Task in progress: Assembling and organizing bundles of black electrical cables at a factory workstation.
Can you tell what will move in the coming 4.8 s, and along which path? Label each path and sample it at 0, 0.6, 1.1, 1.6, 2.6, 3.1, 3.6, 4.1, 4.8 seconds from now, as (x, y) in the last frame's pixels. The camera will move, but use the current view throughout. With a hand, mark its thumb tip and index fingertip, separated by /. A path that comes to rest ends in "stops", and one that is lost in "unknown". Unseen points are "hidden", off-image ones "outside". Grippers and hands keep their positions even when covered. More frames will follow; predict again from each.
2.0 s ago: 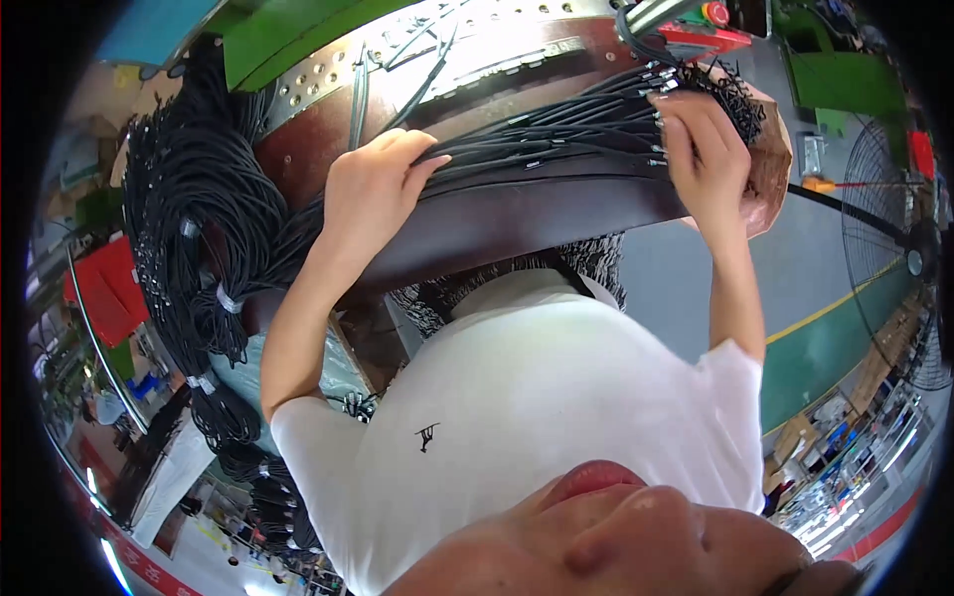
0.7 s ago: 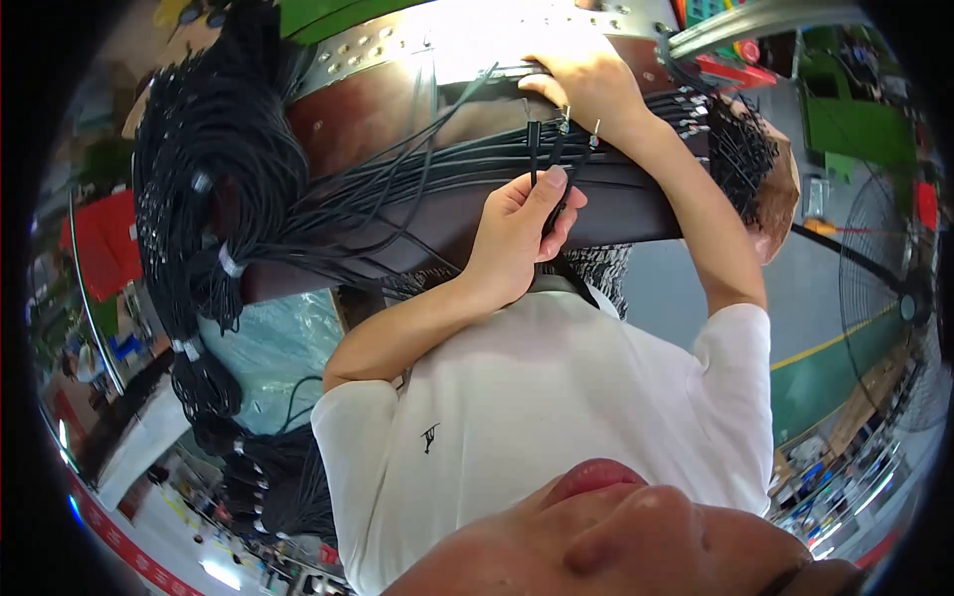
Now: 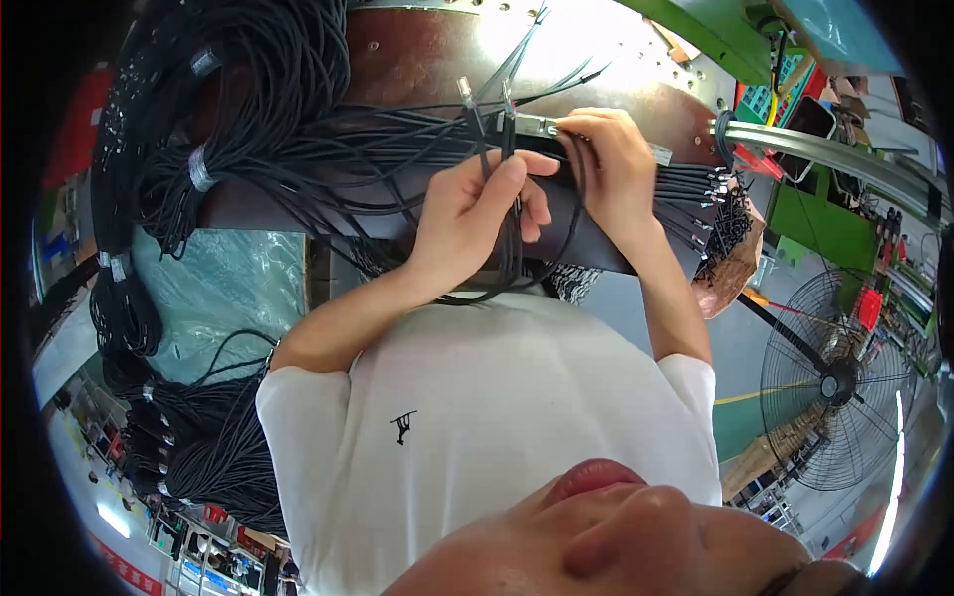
slotted metal fixture bar: (578, 134) (582, 138) (579, 134) (581, 139) (598, 144) (581, 142) (581, 142) (581, 142) hidden
slotted metal fixture bar: hidden hidden hidden hidden hidden hidden outside (572, 49) (584, 63)
small bunch of black cables: (514, 77) (514, 77) (514, 77) (514, 77) (514, 77) (573, 57) (580, 80) hidden hidden
small bunch of black cables: (507, 186) (521, 196) (575, 209) (587, 219) (595, 229) (587, 221) (587, 221) (587, 221) (541, 46)
left hand: (518, 161)/(550, 174) (528, 162)/(571, 180) (582, 186)/(611, 236) (589, 218)/(623, 251) (543, 113)/(550, 142) outside (602, 28)/(631, 71) (130, 78)/(173, 96) outside
right hand: (572, 140)/(573, 126) (597, 140)/(600, 130) (602, 162)/(597, 137) (623, 156)/(625, 148) (638, 164)/(640, 160) (657, 126)/(646, 103) outside (617, 73)/(632, 49) outside

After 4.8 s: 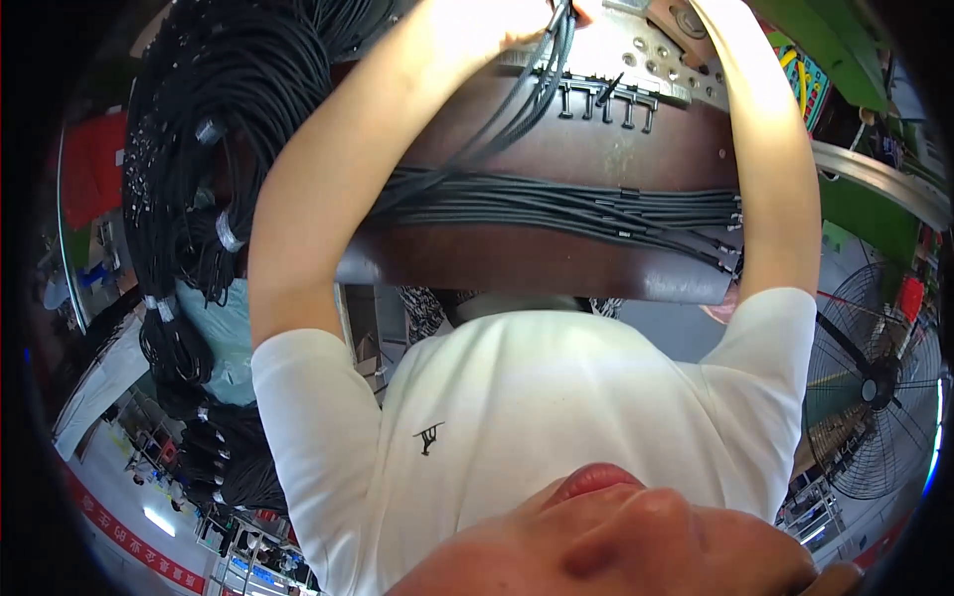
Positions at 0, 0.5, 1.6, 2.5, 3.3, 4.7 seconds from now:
small bunch of black cables: (544, 67) (571, 73) (559, 89) stops
small bunch of black cables: hidden hidden hidden hidden (606, 188) (543, 191)
black comb-shaped plastic sprue: (599, 101) (599, 101) (599, 101) (599, 101) (806, 237) hidden
left hand: outside outside (432, 299)/(428, 280) (404, 242)/(405, 233) (568, 176)/(555, 160) (550, 203)/(577, 214)
right hand: outside outside (745, 282)/(757, 268) (675, 267)/(679, 261) (793, 242)/(811, 242) (646, 193)/(658, 178)

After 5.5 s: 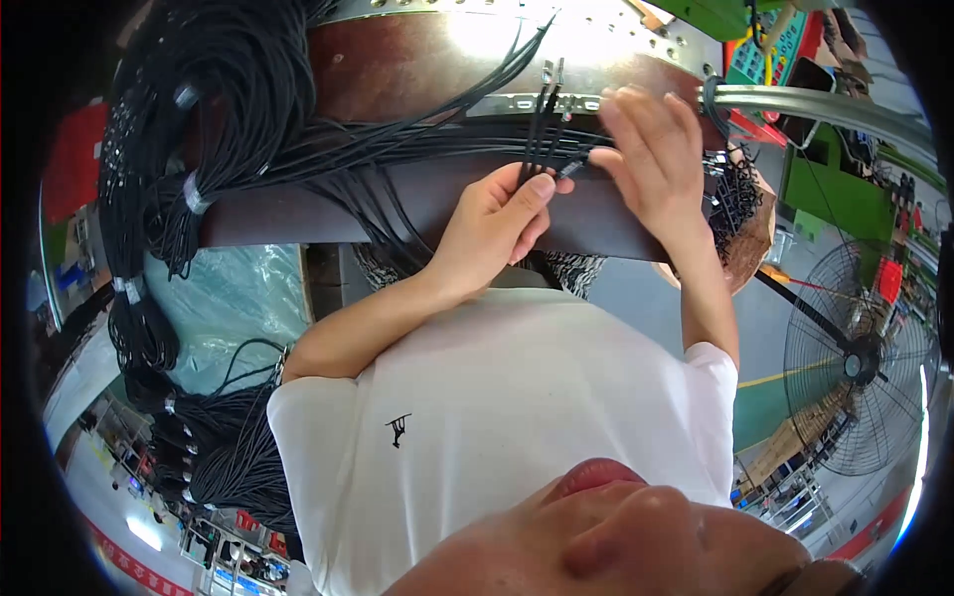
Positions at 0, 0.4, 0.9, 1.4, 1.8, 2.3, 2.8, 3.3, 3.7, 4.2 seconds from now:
slotted metal fixture bar: (552, 104) (552, 104) (563, 103) (548, 102) (557, 101) (569, 105) (568, 104) (579, 104) (557, 98) (564, 100)
small bunch of black cables: (514, 63) (514, 63) (514, 63) (514, 63) (514, 63) (514, 63) (514, 63) (514, 63) (514, 63) (528, 36)
small bunch of black cables: (537, 161) (526, 174) (506, 177) (525, 178) (535, 177) (547, 184) (571, 177) (592, 182) (575, 196) (572, 188)
left hand: (560, 182)/(572, 196) (528, 192)/(549, 210) (504, 174)/(534, 192) (517, 175)/(552, 191) (526, 181)/(565, 207) (554, 131)/(592, 178) (566, 181)/(579, 231) (607, 203)/(598, 222) outside outside/(581, 12)
right hand: (610, 150)/(614, 110) (573, 125)/(564, 99) (551, 131)/(535, 113) (572, 111)/(573, 98) (565, 106)/(565, 97) (596, 123)/(589, 102) (605, 116)/(601, 102) (620, 118)/(628, 105) (622, 123)/(623, 110) outside

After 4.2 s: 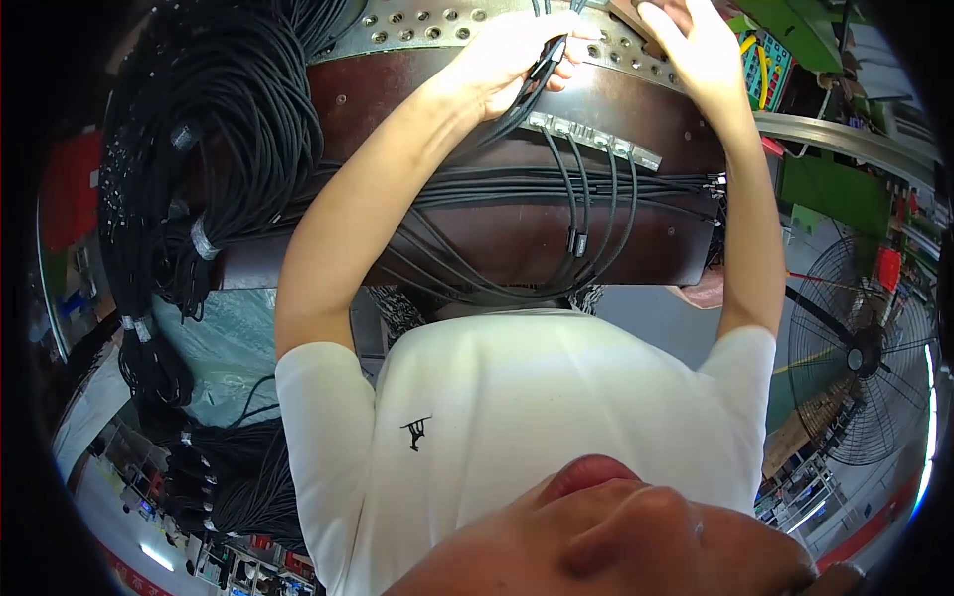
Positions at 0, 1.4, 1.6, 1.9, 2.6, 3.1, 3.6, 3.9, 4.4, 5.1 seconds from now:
small bunch of black cables: (589, 223) (557, 116) (524, 62) (557, 66) (559, 64) (553, 84) stops
black comb-shaped plastic sprue: hidden (548, 68) (548, 68) (548, 68) (548, 68) (548, 68) (548, 68) (548, 68) (548, 68) (632, 62)
left hand: (582, 23)/(598, 44) (588, 103)/(603, 154) outside outside outside outside (372, 277)/(370, 269) (375, 254)/(371, 242) (383, 251)/(378, 239) (482, 187)/(485, 160)
right hand: (649, 23)/(647, 23) (595, 33)/(590, 10) outside outside outside outside (647, 273)/(654, 259) (642, 268)/(643, 258) (650, 269)/(654, 265) (636, 75)/(649, 78)

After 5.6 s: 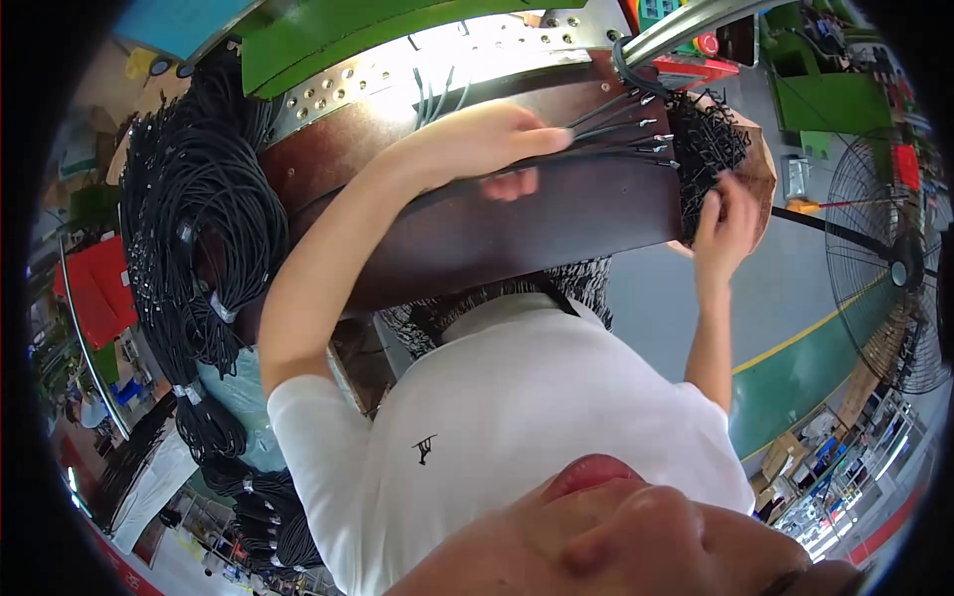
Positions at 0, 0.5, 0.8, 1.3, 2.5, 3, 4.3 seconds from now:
slotted metal fixture bar: (507, 70) (507, 70) (507, 70) (510, 79) (478, 145) (488, 137) (467, 146)
small bunch of black cables: (559, 145) (531, 160) (474, 186) (454, 195) (472, 234) (490, 224) (505, 210)
left hand: (562, 144)/(550, 159) (537, 181)/(551, 187) (478, 201)/(498, 197) (444, 204)/(480, 209) (453, 217)/(498, 232) (462, 223)/(514, 237) (474, 165)/(502, 199)
right hand: (710, 191)/(724, 176) (543, 126)/(502, 137) (488, 137)/(450, 153) (513, 98)/(513, 57) (476, 150)/(457, 143) (496, 140)/(488, 134) (521, 155)/(492, 134)

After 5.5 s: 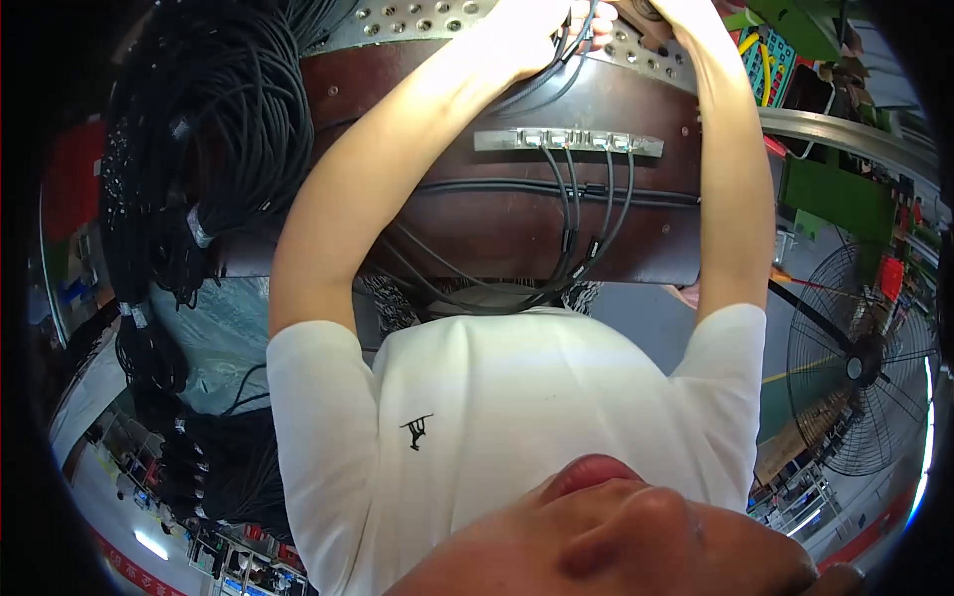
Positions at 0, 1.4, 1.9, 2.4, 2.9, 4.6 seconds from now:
slotted metal fixture bar: (569, 142) (563, 67) hidden hidden hidden hidden
small bunch of black cables: (566, 48) (276, 66) hidden hidden hidden hidden
small bunch of black cables: (589, 223) (583, 190) (519, 58) (536, 81) (544, 80) (535, 92)
left hand: outside (131, 123)/(149, 91) outside outside outside (385, 289)/(383, 274)
right hand: outside (600, 94)/(600, 66) outside outside outside (687, 260)/(700, 246)

